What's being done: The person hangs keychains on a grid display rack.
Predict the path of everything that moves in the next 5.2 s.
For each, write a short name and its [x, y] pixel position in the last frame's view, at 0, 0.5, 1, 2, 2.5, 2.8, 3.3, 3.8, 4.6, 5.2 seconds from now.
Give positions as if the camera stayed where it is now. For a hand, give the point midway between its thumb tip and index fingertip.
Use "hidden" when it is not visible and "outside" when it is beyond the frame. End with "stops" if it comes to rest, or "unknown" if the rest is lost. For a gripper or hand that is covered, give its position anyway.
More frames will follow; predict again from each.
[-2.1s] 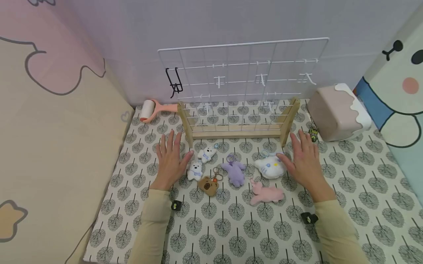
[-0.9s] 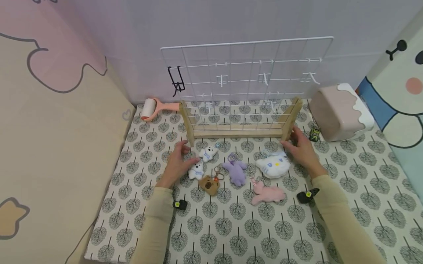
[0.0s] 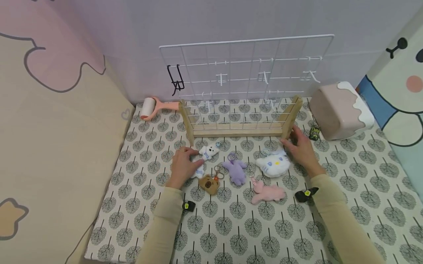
white bear plush keychain: [199, 171] [200, 170] [201, 170] [195, 168] [192, 139] [188, 135] [182, 121] [183, 117] [185, 106] [185, 106]
left hand: [201, 157] [202, 156] [203, 157] [190, 146] [184, 131] [177, 116] [168, 96] [170, 95] [173, 113] [195, 142]

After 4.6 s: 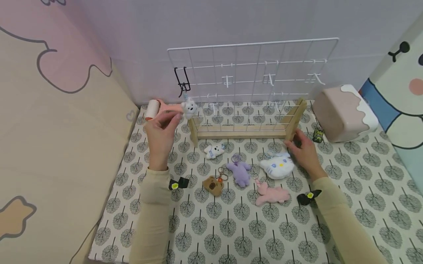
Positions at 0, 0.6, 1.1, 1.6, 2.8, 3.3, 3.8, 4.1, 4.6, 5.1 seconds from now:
brown plush keychain: [213, 186] [213, 186] [213, 186] [213, 186] [217, 181] stops
left hand: [179, 114] [200, 143] [218, 163] [224, 174] [224, 177] [225, 176] [224, 176] [226, 179] stops

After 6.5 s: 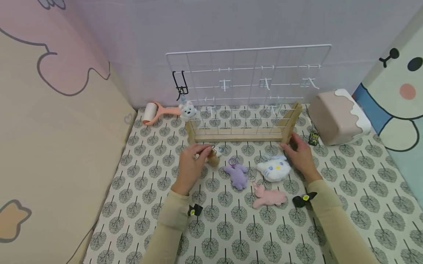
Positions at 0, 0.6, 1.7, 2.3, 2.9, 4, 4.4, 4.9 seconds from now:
brown plush keychain: [213, 158] [212, 141] [214, 131] [214, 127] stops
left hand: [210, 148] [207, 130] [208, 120] [208, 126] [215, 146] [233, 159] stops

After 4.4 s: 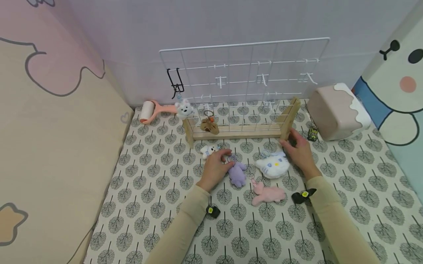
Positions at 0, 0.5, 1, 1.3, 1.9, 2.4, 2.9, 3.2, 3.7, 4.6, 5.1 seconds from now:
purple plush keychain: [237, 174] [237, 174] [237, 174] [237, 174] [236, 173] [236, 172] [234, 157] [230, 143] [225, 127] [224, 105] [224, 105]
left hand: [232, 157] [232, 157] [231, 157] [231, 159] [230, 158] [232, 156] [231, 146] [226, 133] [220, 116] [217, 87] [218, 87]

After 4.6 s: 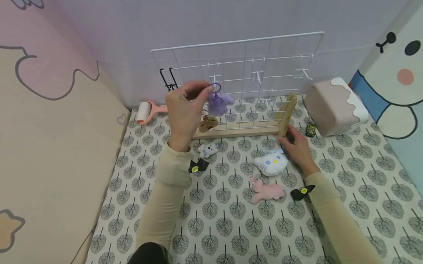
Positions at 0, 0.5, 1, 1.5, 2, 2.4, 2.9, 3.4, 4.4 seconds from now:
left hand: [211, 86] [212, 86] [212, 90] [203, 109] [185, 132] stops
right hand: [280, 129] [280, 129] [280, 130] [280, 130] [280, 130] [280, 130] [280, 130] [280, 129] [284, 142]

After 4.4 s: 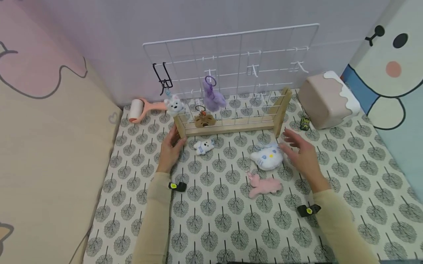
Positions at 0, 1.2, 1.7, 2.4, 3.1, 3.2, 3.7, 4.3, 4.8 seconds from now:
right hand: [280, 137] [248, 163] [245, 166] [244, 167] [243, 167] [242, 167] [236, 167] [234, 166] [231, 166]

